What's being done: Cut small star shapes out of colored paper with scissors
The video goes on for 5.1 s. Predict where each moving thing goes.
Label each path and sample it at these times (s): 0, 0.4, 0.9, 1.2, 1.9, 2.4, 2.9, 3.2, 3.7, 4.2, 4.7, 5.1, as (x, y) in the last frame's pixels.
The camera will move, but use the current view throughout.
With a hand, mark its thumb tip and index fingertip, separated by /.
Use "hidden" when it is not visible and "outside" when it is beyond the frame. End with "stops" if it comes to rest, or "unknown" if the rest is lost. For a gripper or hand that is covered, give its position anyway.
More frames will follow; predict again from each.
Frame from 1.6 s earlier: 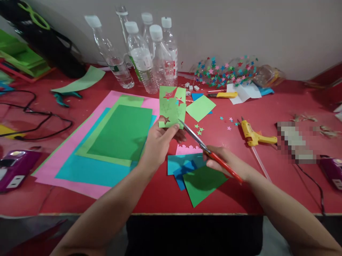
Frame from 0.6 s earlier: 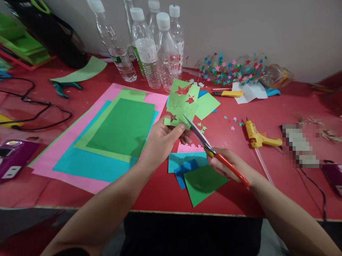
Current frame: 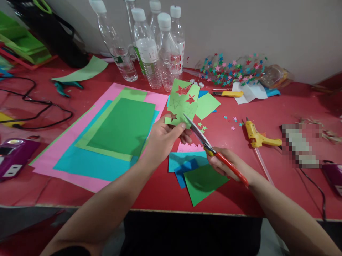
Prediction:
light green paper with star cutouts: (182, 103) (182, 103) (181, 104) (181, 104) (170, 118) (169, 117) (169, 117) (169, 116) (173, 111) (175, 108) (176, 109) (178, 102)
left hand: (186, 123)/(183, 126) (186, 124)/(182, 125) (186, 124)/(182, 125) (186, 124)/(183, 125) (188, 128)/(191, 139) (187, 127)/(187, 137) (187, 127)/(187, 137) (187, 126)/(187, 137) (185, 125)/(185, 131) (188, 124)/(185, 127) (187, 122)/(185, 125) (184, 122)/(175, 116)

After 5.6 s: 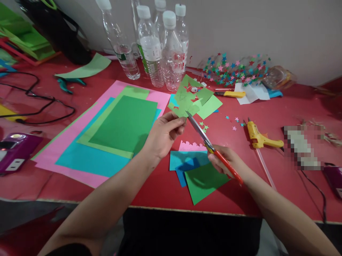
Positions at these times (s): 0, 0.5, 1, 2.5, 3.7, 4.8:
light green paper with star cutouts: (190, 97) (199, 104) (200, 105) (200, 106) (190, 98) (191, 98)
left hand: (186, 119)/(179, 122) (186, 118)/(182, 120) (185, 118)/(182, 122) (185, 118)/(181, 122) (186, 120)/(185, 126) (188, 120)/(186, 126)

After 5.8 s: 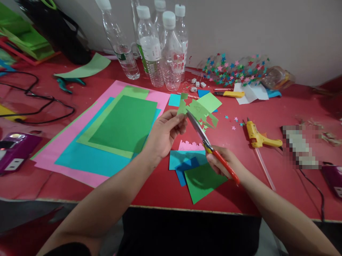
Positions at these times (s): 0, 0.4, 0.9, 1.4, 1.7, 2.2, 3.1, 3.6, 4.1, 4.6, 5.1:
light green paper with star cutouts: (198, 112) (196, 118) (196, 121) (195, 121) (194, 122) stops

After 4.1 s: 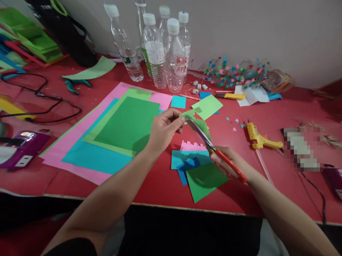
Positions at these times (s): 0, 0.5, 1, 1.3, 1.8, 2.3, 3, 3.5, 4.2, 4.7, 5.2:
light green paper with star cutouts: (196, 123) (195, 123) (197, 124) (196, 123) (197, 122) (203, 113) (204, 110) (203, 111) (196, 121) (189, 124) (187, 125)

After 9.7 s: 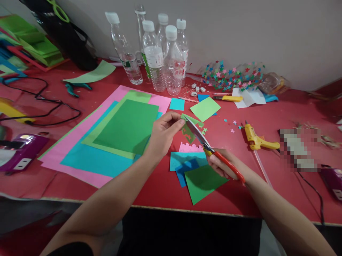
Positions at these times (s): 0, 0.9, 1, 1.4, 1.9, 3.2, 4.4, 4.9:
light green paper with star cutouts: (191, 129) (194, 127) (194, 127) (195, 127) (188, 123) (179, 113) (179, 113) (177, 108)

